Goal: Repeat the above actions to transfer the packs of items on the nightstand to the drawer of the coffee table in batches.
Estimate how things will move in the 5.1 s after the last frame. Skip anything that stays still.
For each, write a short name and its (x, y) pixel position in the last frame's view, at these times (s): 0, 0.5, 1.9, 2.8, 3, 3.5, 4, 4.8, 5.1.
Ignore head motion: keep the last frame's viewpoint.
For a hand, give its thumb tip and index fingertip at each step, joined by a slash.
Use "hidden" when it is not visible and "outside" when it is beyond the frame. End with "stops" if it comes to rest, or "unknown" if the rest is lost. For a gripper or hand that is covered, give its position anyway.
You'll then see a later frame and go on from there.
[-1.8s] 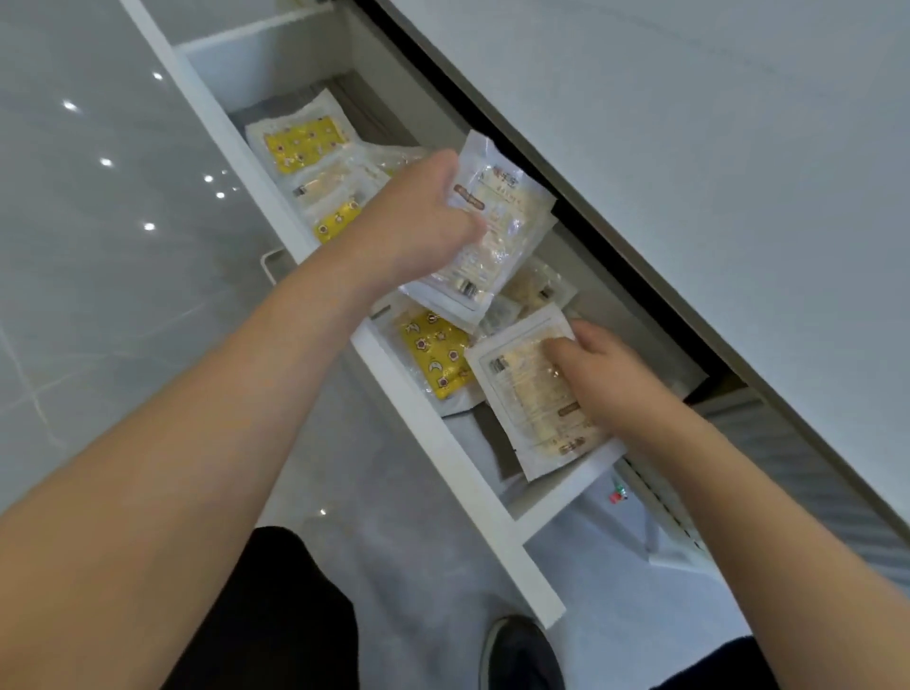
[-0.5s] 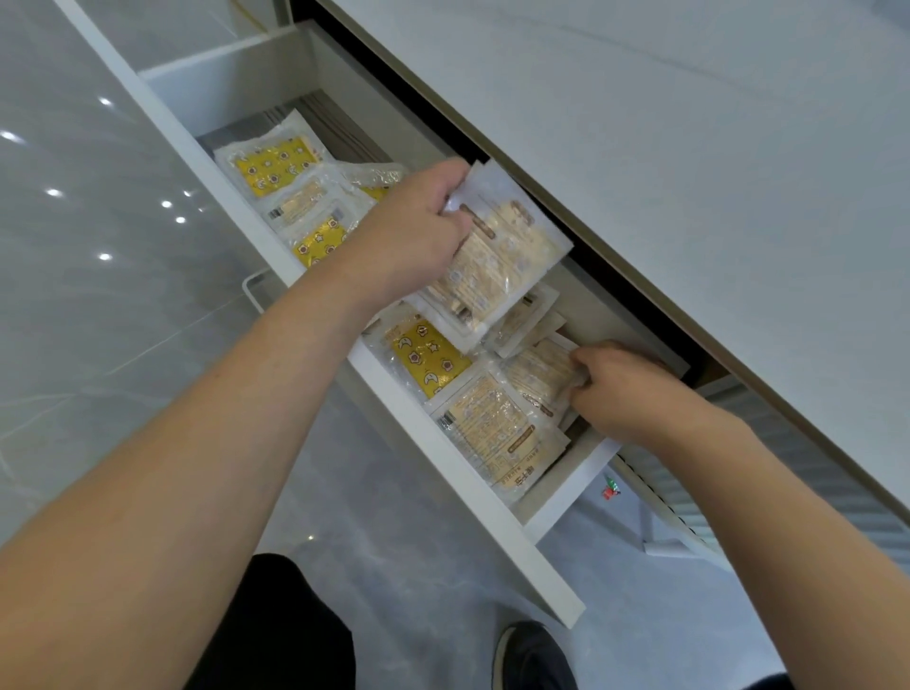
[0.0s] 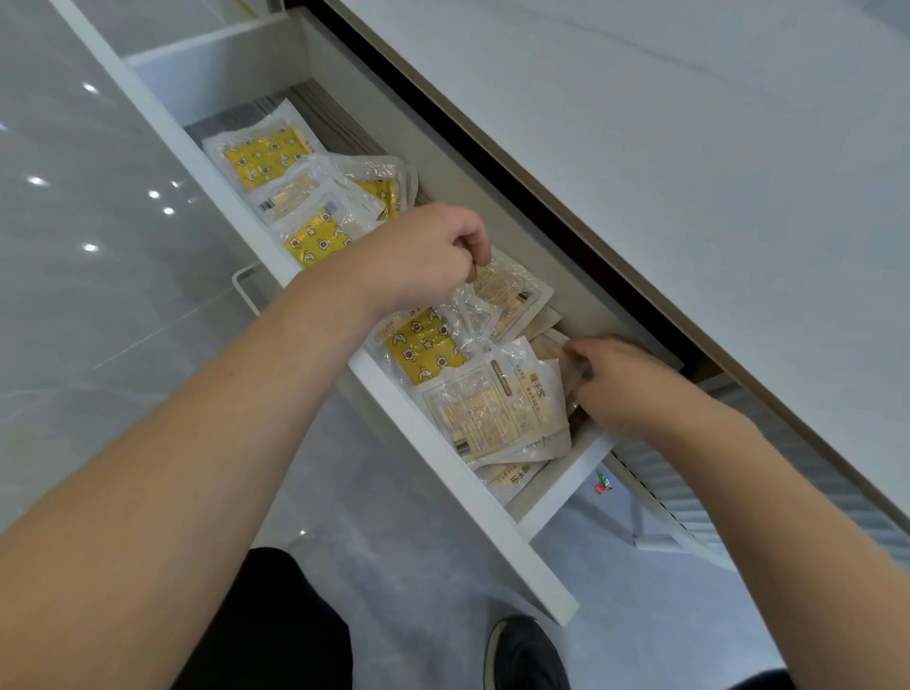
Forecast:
left hand: (462, 258)/(492, 262) (463, 303)/(470, 306) outside unknown
right hand: (585, 376)/(564, 358) (571, 370)/(554, 352) outside unknown

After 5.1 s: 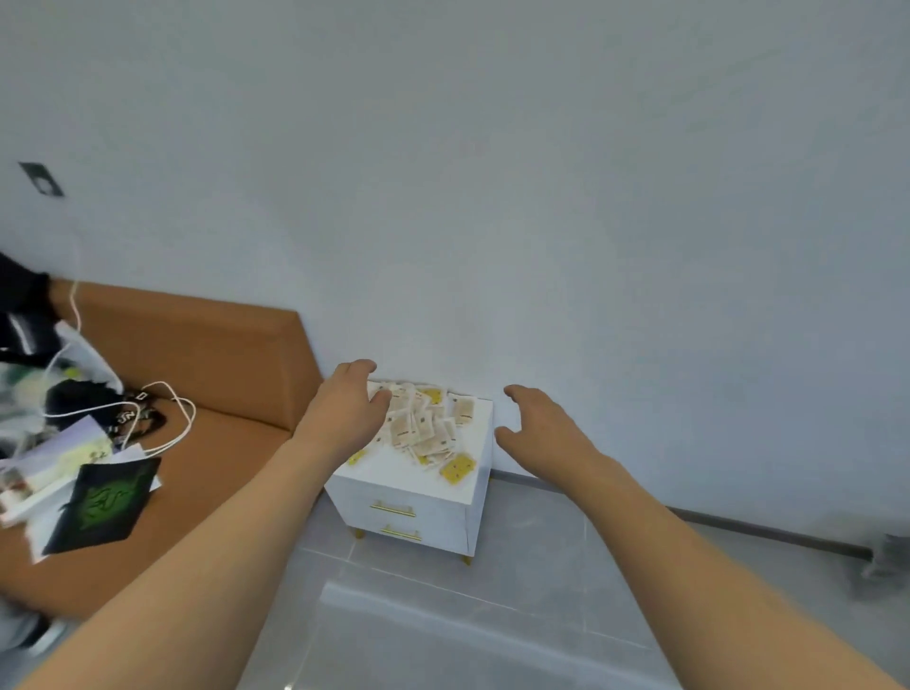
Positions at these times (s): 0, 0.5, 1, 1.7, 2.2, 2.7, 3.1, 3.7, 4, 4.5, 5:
bunch of yellow patterned packs: (357, 455) (357, 455) (357, 455) (365, 440) (364, 450) (369, 338) (387, 328) (488, 394) (610, 533) outside hidden
bunch of beige printed packs: hidden (405, 438) (405, 438) (406, 438) (404, 431) (417, 358) (444, 368) (522, 474) (634, 665) outside hidden
left hand: (384, 389)/(371, 364) (393, 347)/(395, 337) (352, 436)/(364, 427) (363, 440)/(373, 424) (357, 453)/(363, 440) (371, 343)/(373, 336) (392, 332)/(393, 326) (490, 399)/(497, 392) (611, 538)/(624, 532) outside unknown
right hand: (502, 426)/(509, 384) (443, 368)/(459, 353) (407, 416)/(422, 412) (401, 434)/(415, 425) (397, 425)/(400, 420) (401, 349)/(412, 339) (440, 341)/(440, 346) (519, 450)/(524, 451) (639, 650)/(643, 650) outside unknown

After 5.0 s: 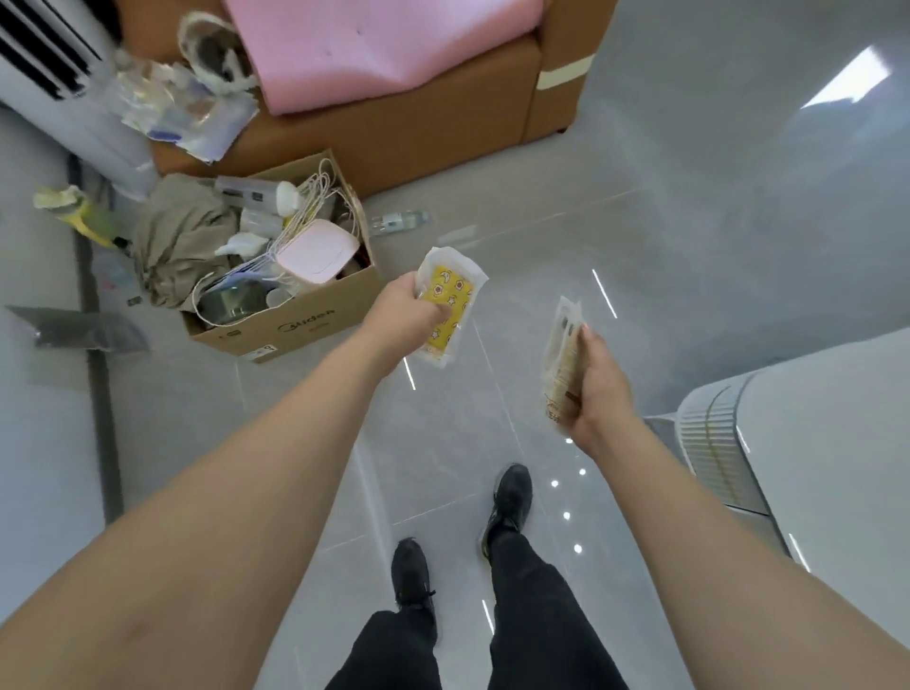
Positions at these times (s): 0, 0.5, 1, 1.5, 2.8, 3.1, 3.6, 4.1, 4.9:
bunch of yellow patterned packs: (446, 304) (655, 137) (865, 81) outside outside outside outside outside outside
bunch of beige printed packs: (564, 363) (747, 230) (905, 205) outside outside outside outside outside outside
left hand: (447, 308)/(449, 290) (647, 146)/(649, 136) (849, 93)/(853, 85) outside outside outside outside outside outside
right hand: (578, 326)/(559, 341) (777, 208)/(747, 227) outside/(902, 195) outside outside outside outside outside outside

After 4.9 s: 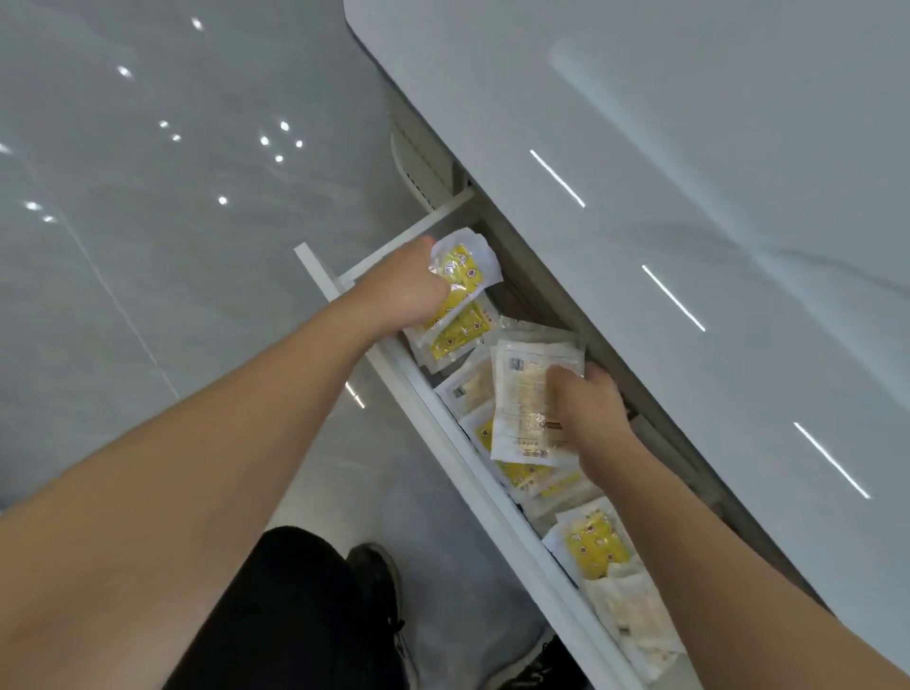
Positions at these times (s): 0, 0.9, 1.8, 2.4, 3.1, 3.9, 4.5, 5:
bunch of yellow patterned packs: (458, 276) (456, 293) (496, 326) hidden hidden hidden hidden hidden
bunch of beige printed packs: (536, 400) (528, 358) (654, 468) hidden hidden hidden hidden hidden
left hand: (439, 286)/(441, 275) (463, 280)/(468, 270) (728, 441)/(694, 441) outside unknown
right hand: (557, 373)/(544, 365) (544, 325)/(543, 323) (657, 464)/(671, 433) outside unknown

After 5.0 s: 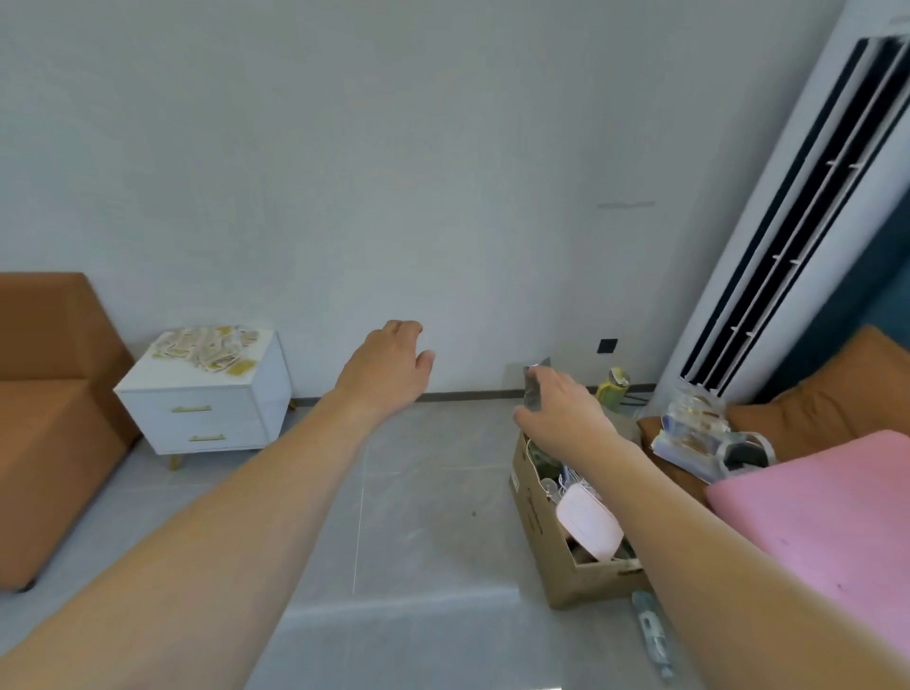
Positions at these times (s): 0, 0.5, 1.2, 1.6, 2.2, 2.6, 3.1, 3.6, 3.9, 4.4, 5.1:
bunch of beige printed packs: hidden hidden hidden hidden (185, 328) (198, 337) (173, 327) (176, 338) (169, 336) (161, 246) (231, 271)
bunch of beige printed packs: hidden hidden hidden (227, 376) (227, 376) (225, 380) (221, 369) (221, 364) (218, 358) (216, 276) (270, 315)
left hand: (427, 347)/(415, 324) (363, 256)/(359, 245) (205, 211)/(207, 205) (185, 240)/(189, 239) (168, 330)/(164, 332) (196, 340)/(187, 339) (171, 326)/(175, 327) (176, 342)/(171, 334) (175, 333)/(175, 333) (165, 241)/(162, 236) (229, 261)/(238, 258)
right hand: (521, 407)/(531, 371) (425, 290)/(439, 273) (250, 241)/(266, 232) (217, 262)/(232, 258) (200, 328)/(215, 327) (202, 351)/(223, 344) (203, 340)/(210, 336) (200, 333)/(209, 334) (200, 324)/(208, 328) (183, 243)/(191, 248) (245, 273)/(247, 272)

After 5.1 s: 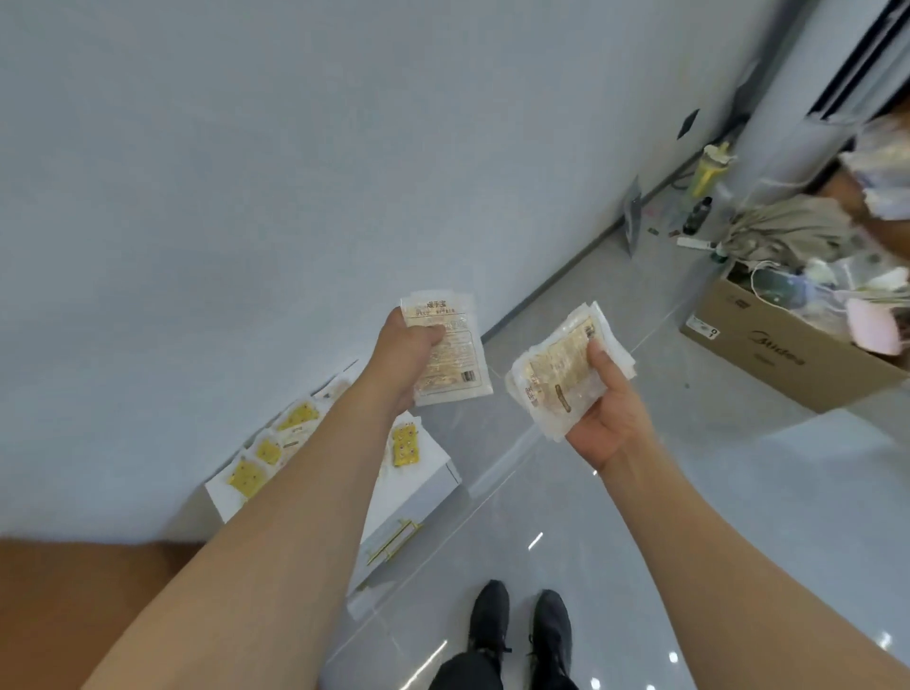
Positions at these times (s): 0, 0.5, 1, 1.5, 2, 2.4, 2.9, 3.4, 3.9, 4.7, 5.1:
bunch of beige printed packs: (445, 347) (731, 379) outside outside outside outside outside outside hidden hidden hidden
bunch of beige printed packs: (567, 371) (803, 462) outside outside outside outside outside outside outside hidden hidden
left hand: (438, 331)/(435, 312) (741, 366)/(748, 353) outside outside outside outside outside outside unknown
right hand: (584, 341)/(562, 336) (867, 437)/(861, 439) outside outside outside outside outside outside unknown

